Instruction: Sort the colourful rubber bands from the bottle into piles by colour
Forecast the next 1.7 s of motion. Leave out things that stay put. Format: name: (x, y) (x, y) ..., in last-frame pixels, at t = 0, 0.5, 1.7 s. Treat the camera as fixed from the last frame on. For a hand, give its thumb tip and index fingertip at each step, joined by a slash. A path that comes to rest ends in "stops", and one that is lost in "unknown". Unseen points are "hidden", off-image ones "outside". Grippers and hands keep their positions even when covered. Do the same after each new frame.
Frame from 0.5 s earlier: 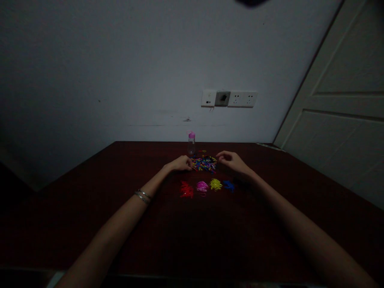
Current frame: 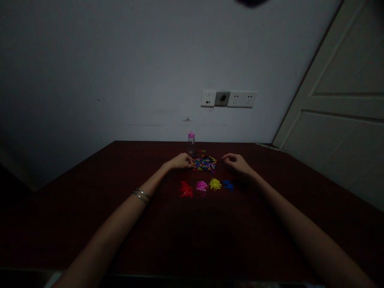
small rubber band: (194, 166) (214, 170) hidden
left hand: (191, 167)/(192, 168) (216, 167)/(217, 168) (181, 149)/(180, 154)
right hand: (226, 163)/(223, 160) (234, 161)/(232, 159) (231, 163)/(228, 163)

